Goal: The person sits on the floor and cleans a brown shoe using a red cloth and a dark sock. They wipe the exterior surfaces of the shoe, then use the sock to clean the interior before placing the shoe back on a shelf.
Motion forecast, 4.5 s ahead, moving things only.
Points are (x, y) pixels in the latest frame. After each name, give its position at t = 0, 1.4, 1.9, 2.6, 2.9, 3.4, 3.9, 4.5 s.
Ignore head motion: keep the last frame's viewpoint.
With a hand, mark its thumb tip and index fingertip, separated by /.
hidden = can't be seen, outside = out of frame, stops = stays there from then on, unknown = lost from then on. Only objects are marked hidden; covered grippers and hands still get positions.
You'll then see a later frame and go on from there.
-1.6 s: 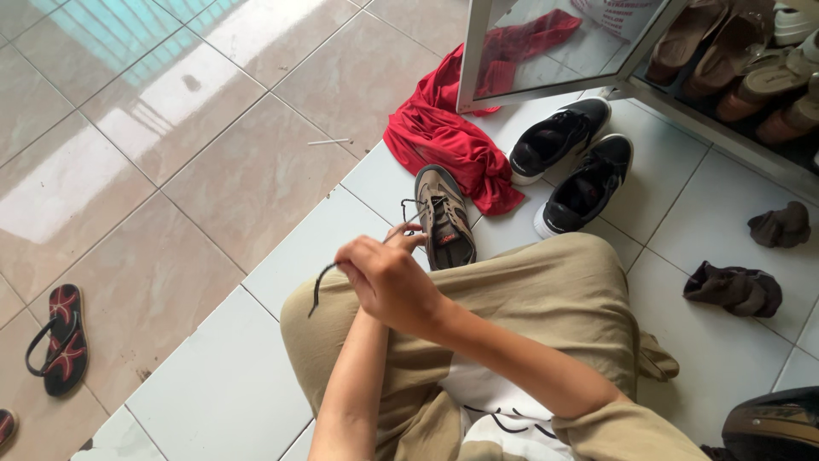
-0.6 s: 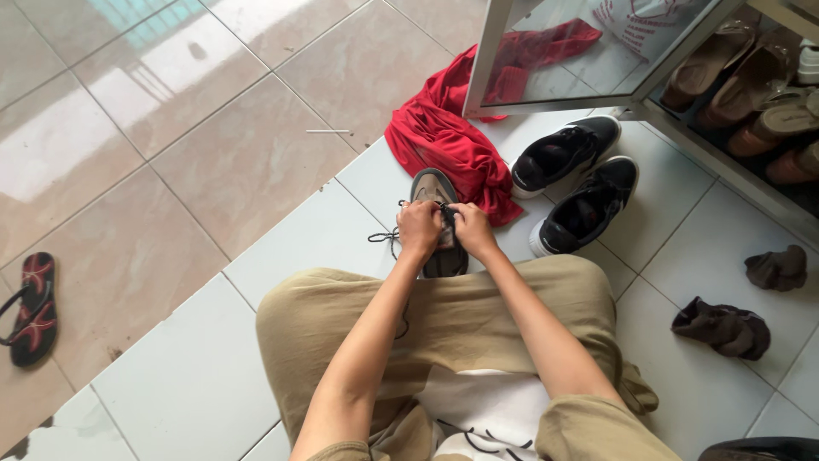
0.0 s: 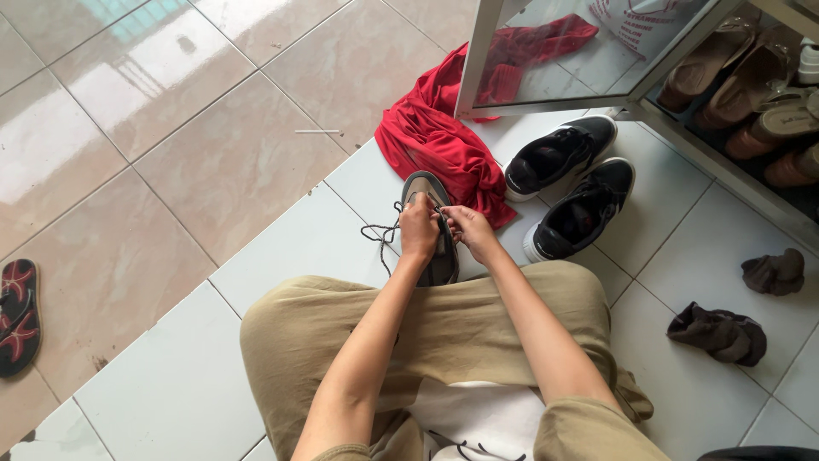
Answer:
dark shoelace: (399, 228) (429, 218) (430, 220) (433, 219) (436, 222) (426, 223) (423, 220) (398, 259)
left hand: (433, 214)/(431, 208) (418, 224)/(413, 225) (414, 222)/(411, 224) (396, 224)/(394, 227) (436, 243)/(416, 229) (414, 233)/(414, 221) (416, 219)/(415, 224) (376, 215)/(378, 230)
right hand: (452, 210)/(443, 211) (448, 221)/(443, 210) (452, 222)/(452, 219) (475, 222)/(478, 223) (478, 207)/(467, 188) (431, 223)/(426, 210) (426, 222)/(428, 210) (405, 211)/(402, 208)

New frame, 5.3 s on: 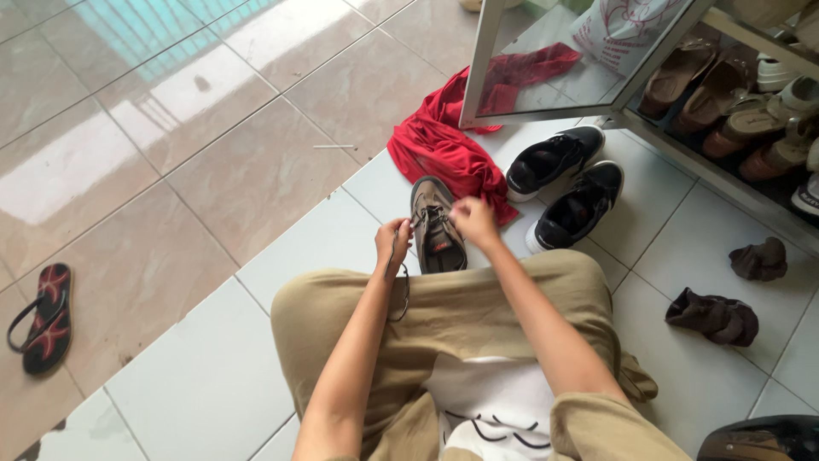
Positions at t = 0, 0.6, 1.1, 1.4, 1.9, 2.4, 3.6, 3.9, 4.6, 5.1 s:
dark shoelace: (425, 222) (407, 228) (426, 257) (418, 247) (426, 213) (431, 236) (425, 216) (424, 214) (424, 213) (430, 217)
left hand: (408, 220)/(413, 220) (375, 201)/(379, 208) (419, 276)/(423, 278) (398, 239)/(393, 237) (423, 201)/(432, 219) (462, 173)/(476, 175) (430, 221)/(427, 222) (432, 217)/(430, 220) (432, 215)/(429, 216) (426, 232)/(413, 205)
right hand: (447, 207)/(449, 203) (447, 232)/(448, 213) (404, 233)/(391, 220) (405, 240)/(406, 238) (453, 182)/(441, 175) (490, 171)/(476, 167) (444, 222)/(441, 217) (447, 223)/(441, 219) (446, 214)/(439, 217) (476, 197)/(473, 199)

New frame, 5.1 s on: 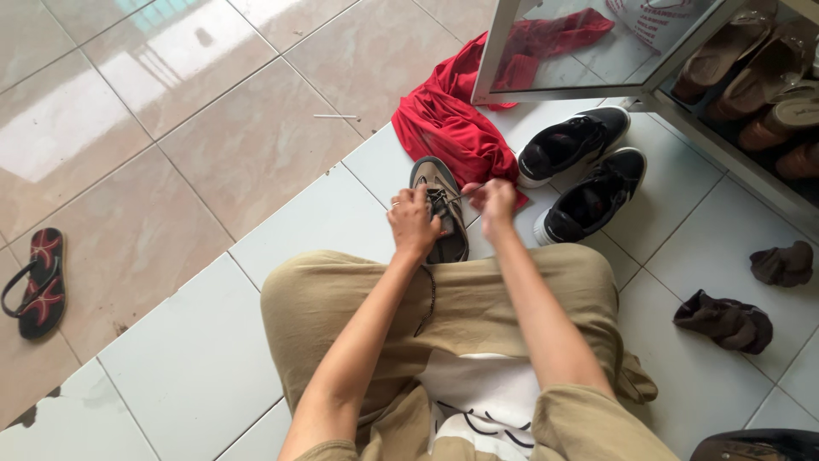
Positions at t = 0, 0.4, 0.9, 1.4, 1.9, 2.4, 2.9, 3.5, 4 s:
dark shoelace: (440, 200) (454, 202) (439, 207) (437, 202) (437, 197) (418, 207) (418, 215) (432, 250) (409, 206)
left hand: (435, 218)/(423, 187) (424, 211)/(408, 200) (414, 204)/(414, 215) (426, 212)/(424, 205) (419, 205)/(421, 208) (363, 184)/(369, 185) (372, 187)/(372, 189) (424, 236)/(424, 237) (381, 159)/(393, 157)
right hand: (491, 181)/(487, 183) (667, 76)/(655, 82) (467, 168)/(459, 164) (444, 202)/(441, 204) (431, 210)/(432, 208) (446, 221)/(458, 193) (448, 223)/(466, 197) (429, 220)/(419, 210) (394, 201)/(394, 198)

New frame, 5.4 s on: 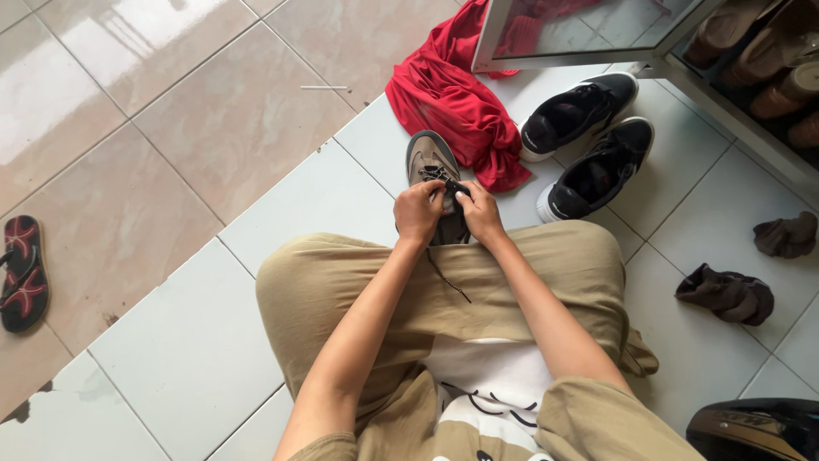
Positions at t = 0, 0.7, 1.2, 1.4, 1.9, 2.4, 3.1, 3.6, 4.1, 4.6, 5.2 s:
brown sneaker: (438, 188) (437, 188) (435, 189) (435, 191) (441, 197) (439, 195) (437, 193) (437, 196) (452, 200) stops
dark shoelace: (435, 179) (436, 178) (435, 177) (436, 178) (446, 189) (449, 190) (428, 188) (426, 186) (424, 200) (438, 202) (407, 194)
left hand: (442, 189)/(442, 184) (441, 186)/(441, 183) (444, 190)/(443, 186) (441, 190)/(441, 186) (434, 206)/(415, 189) (416, 199)/(411, 197) (416, 199)/(415, 199) (407, 192)/(410, 196) (384, 164)/(393, 164) (430, 253)/(436, 245) (332, 109)/(351, 108)
right hand: (460, 194)/(456, 185) (459, 193)/(456, 186) (458, 195)/(455, 186) (457, 191)/(450, 188) (524, 150)/(519, 152) (582, 130)/(581, 131) (428, 203)/(431, 202) (433, 207)/(429, 197) (420, 212)/(423, 213) (471, 193)/(463, 196) (430, 228)/(417, 227)

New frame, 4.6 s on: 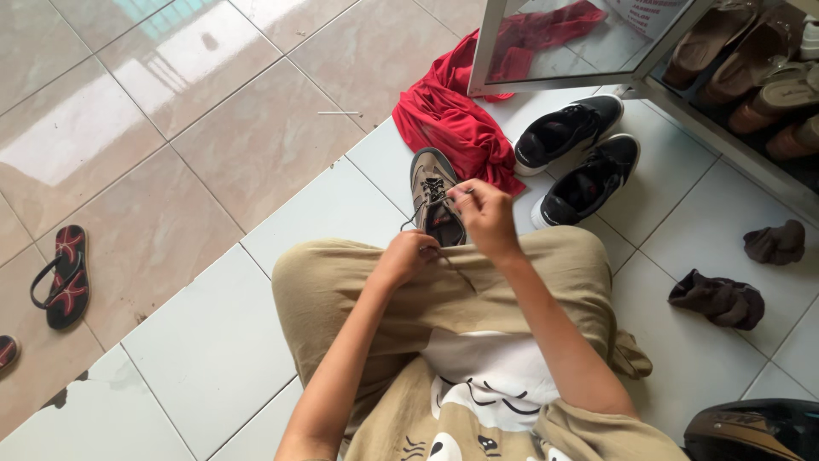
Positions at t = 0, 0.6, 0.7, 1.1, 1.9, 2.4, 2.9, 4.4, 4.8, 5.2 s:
dark shoelace: (433, 205) (403, 196) (405, 202) (413, 206) (423, 200) (440, 200) (445, 201) (450, 184) (448, 185) (437, 190)
left hand: (429, 254)/(435, 248) (337, 122)/(353, 121) (379, 135)/(390, 134) (444, 208)/(441, 215) (447, 208)/(446, 212) (431, 230)/(381, 200) (469, 164)/(456, 160) (455, 159)/(448, 168) (453, 158)/(451, 161) (355, 182)/(364, 177)
right hand: (458, 192)/(452, 196) (426, 228)/(414, 227) (443, 211)/(442, 203) (456, 209)/(455, 204) (459, 204)/(455, 205) (549, 139)/(540, 143) (462, 116)/(457, 115) (445, 181)/(449, 152) (456, 170)/(453, 162) (530, 174)/(521, 176)

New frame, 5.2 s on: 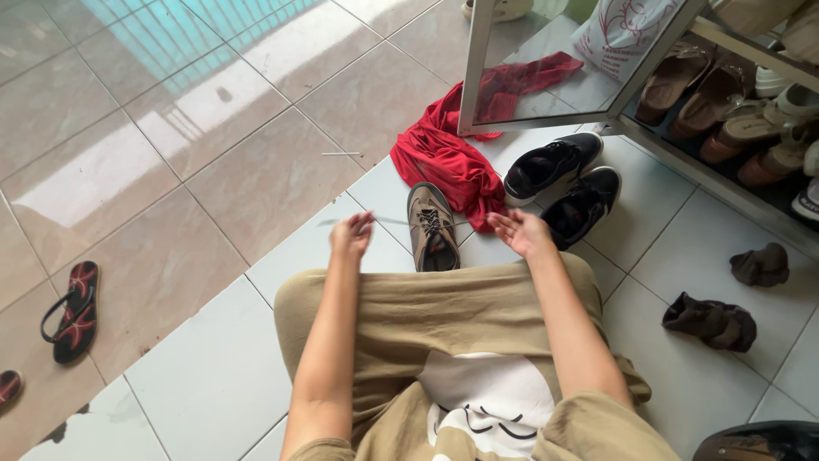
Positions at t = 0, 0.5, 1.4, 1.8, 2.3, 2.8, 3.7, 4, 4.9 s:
left hand: (353, 218)/(362, 212) (413, 237)/(413, 229) (406, 228)/(408, 236) (401, 212)/(409, 220) (396, 211)/(405, 222) (415, 216)/(421, 213) (430, 225)/(430, 225) stops
right hand: (517, 208)/(508, 210) (446, 235)/(442, 223) (459, 240)/(459, 248) (457, 232)/(462, 244) (441, 232)/(442, 238) (441, 214)/(433, 214) (436, 226)/(431, 221) (440, 221)/(437, 222) (428, 246)/(435, 235)

